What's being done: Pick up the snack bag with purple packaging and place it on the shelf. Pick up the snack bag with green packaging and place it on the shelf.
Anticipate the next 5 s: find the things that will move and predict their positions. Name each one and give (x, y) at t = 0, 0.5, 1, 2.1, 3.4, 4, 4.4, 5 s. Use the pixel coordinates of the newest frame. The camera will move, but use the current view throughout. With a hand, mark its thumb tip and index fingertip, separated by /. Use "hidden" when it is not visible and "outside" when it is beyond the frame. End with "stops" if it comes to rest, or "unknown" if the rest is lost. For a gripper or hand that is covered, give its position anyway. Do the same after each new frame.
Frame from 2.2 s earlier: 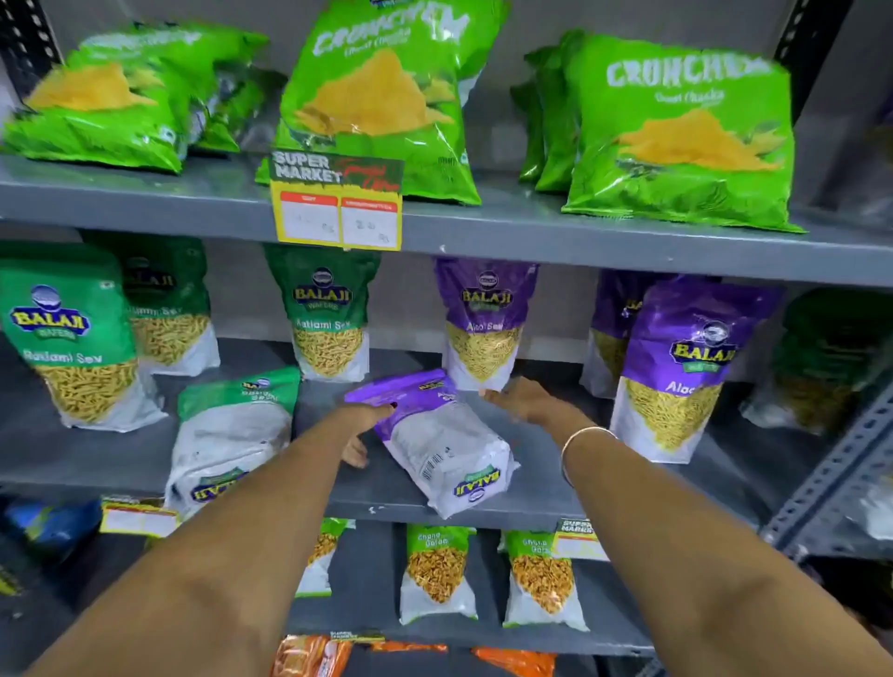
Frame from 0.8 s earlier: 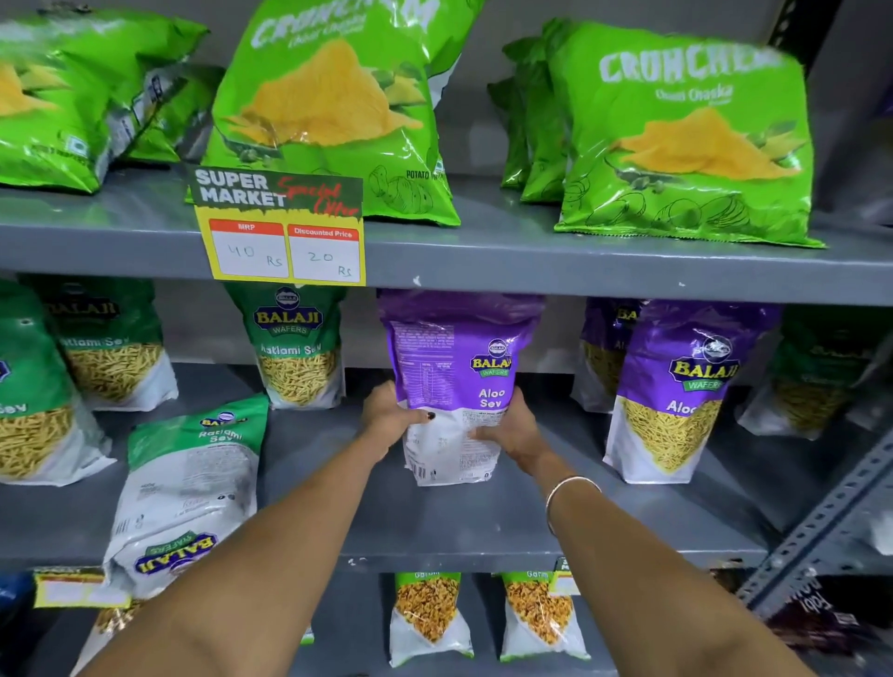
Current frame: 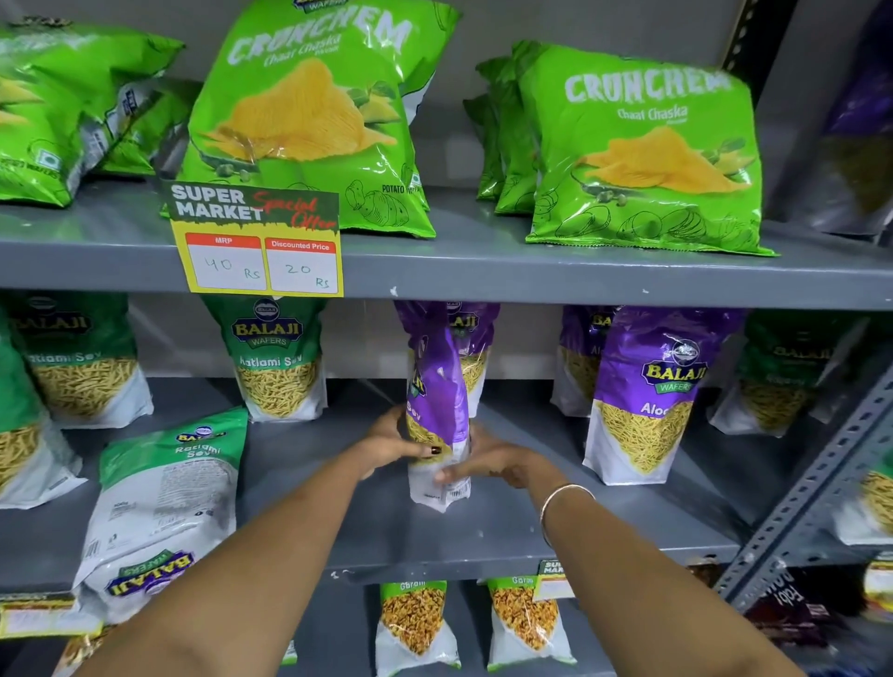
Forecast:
purple Balaji Aloo Sev pouch: (437, 405) (456, 400) (458, 397) (488, 394) stops
green Balaji Ratlami Sev pouch: (163, 511) (163, 511) (163, 511) (163, 511) (164, 427) (224, 403) (217, 407) (233, 408)
left hand: (432, 456)/(417, 410) (422, 446)/(415, 420) (442, 448)/(415, 415) (241, 425)/(223, 424) (155, 453)/(151, 444) (196, 445)/(185, 409) (160, 454)/(180, 437) (214, 470)/(224, 419)
right hand: (438, 483)/(435, 432) (492, 460)/(474, 426) (487, 445)/(485, 422) (380, 475)/(391, 490) (206, 470)/(248, 441) (253, 461)/(287, 418) (257, 451)/(294, 438) (221, 496)/(254, 436)

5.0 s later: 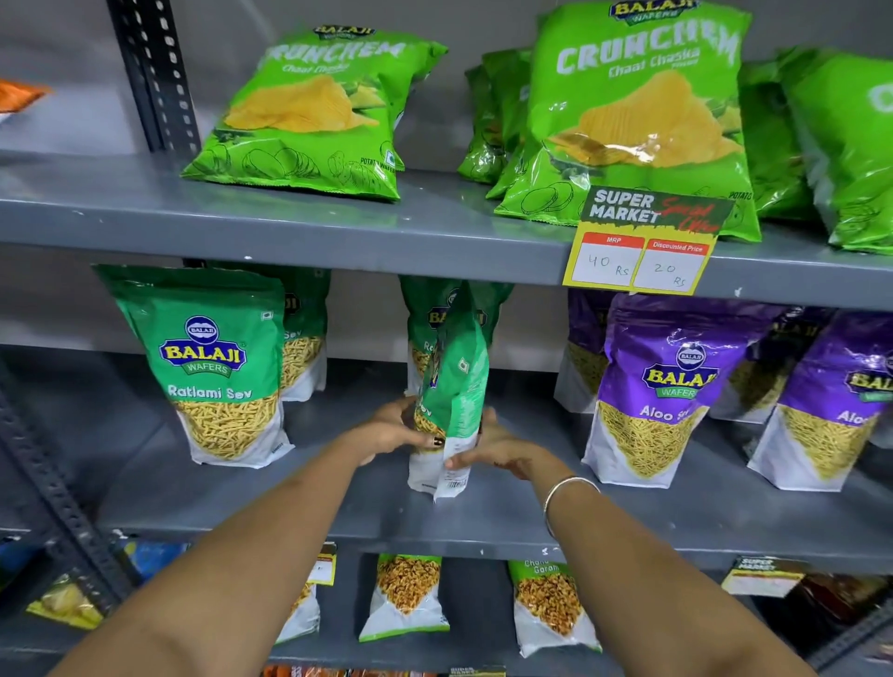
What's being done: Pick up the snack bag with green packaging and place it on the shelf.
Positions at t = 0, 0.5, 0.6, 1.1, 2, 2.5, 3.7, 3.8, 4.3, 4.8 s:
green Balaji Ratlami Sev pouch: (209, 366) (209, 366) (209, 366) (209, 366) (209, 366) (247, 363) (198, 403) (196, 404) (188, 407) (162, 407)
left hand: (435, 446)/(422, 400) (431, 436)/(413, 407) (433, 435)/(412, 398) (429, 442)/(410, 406) (264, 473)/(238, 498) (204, 432)/(190, 400) (167, 482)/(168, 448) (167, 482)/(168, 448) (160, 494)/(164, 464) (362, 478)/(339, 465)
right hand: (446, 471)/(452, 418) (485, 451)/(479, 408) (475, 454)/(470, 413) (471, 444)/(467, 405) (382, 475)/(395, 495) (237, 439)/(274, 401) (200, 486)/(243, 444) (200, 485)/(244, 442) (221, 483)/(274, 435) (480, 499)/(508, 506)

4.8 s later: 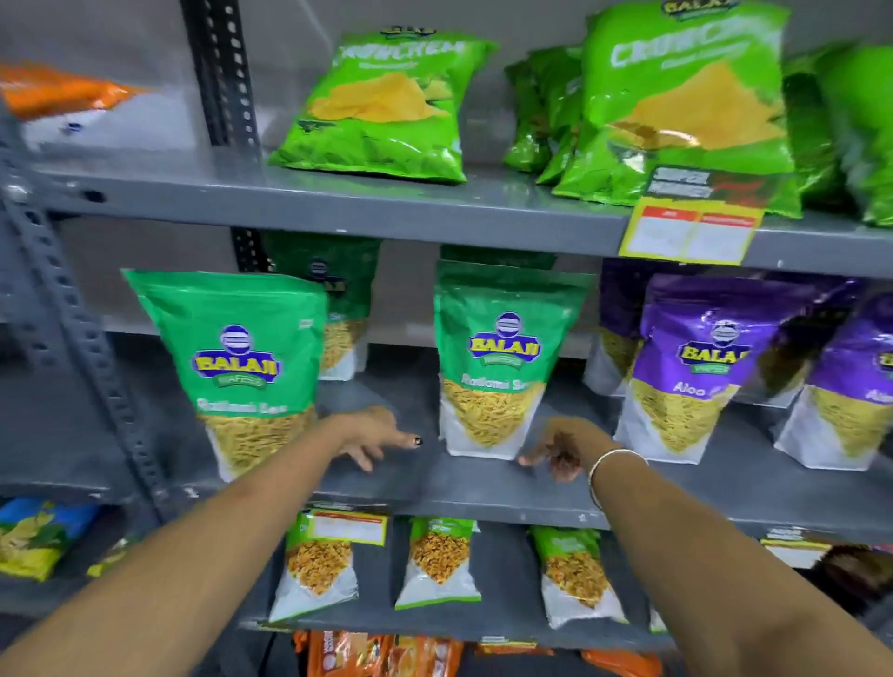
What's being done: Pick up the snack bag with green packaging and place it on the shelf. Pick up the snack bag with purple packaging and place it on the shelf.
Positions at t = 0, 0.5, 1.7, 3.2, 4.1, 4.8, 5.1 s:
purple Balaji Aloo Sev pouch: (698, 368) (698, 368) (698, 368) (675, 364) (713, 400) stops
green Balaji Ratlami Sev pouch: (500, 359) (502, 357) (493, 387) (485, 386) stops
left hand: (417, 444)/(391, 435) (475, 425)/(450, 399) (466, 453)/(439, 420) (664, 424)/(637, 395) (690, 457)/(643, 430) (694, 453)/(636, 420) (819, 485)/(791, 448)
right hand: (524, 467)/(551, 473) (513, 434)/(510, 401) (501, 463)/(510, 432) (706, 434)/(688, 406) (727, 473)/(722, 442) (744, 470)/(747, 442) (857, 458)/(878, 446)

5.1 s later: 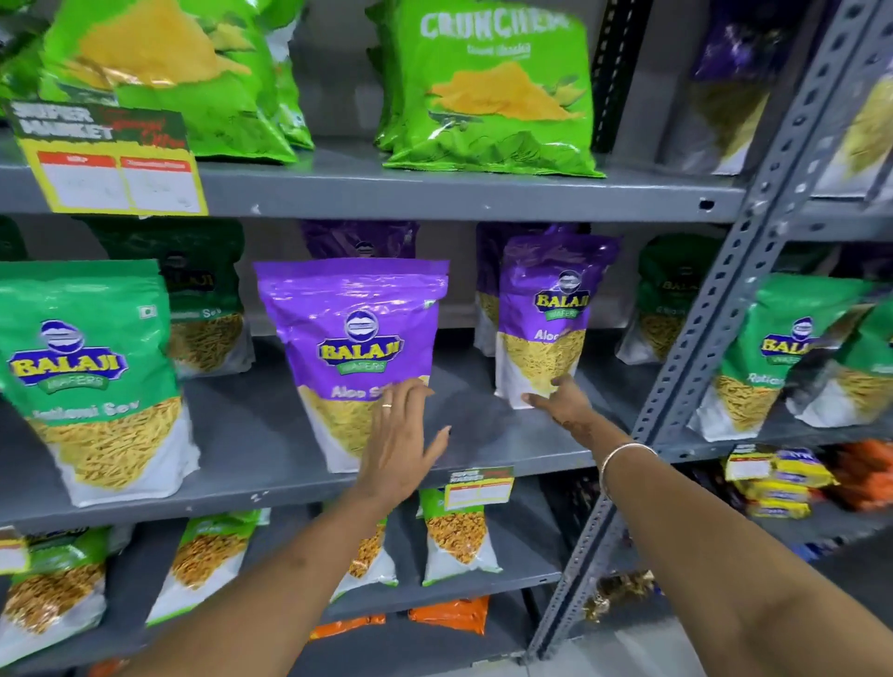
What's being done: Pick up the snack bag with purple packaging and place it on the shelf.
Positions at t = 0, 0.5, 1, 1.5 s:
purple Balaji Aloo Sev pouch: (550, 318) (540, 317) (553, 333) (564, 348)
left hand: (447, 427)/(430, 396) (523, 378)/(499, 365) (532, 402)/(508, 386) (545, 415)/(513, 403)
right hand: (526, 395)/(557, 381) (546, 370)/(564, 357) (558, 392)/(562, 372) (571, 410)/(568, 391)

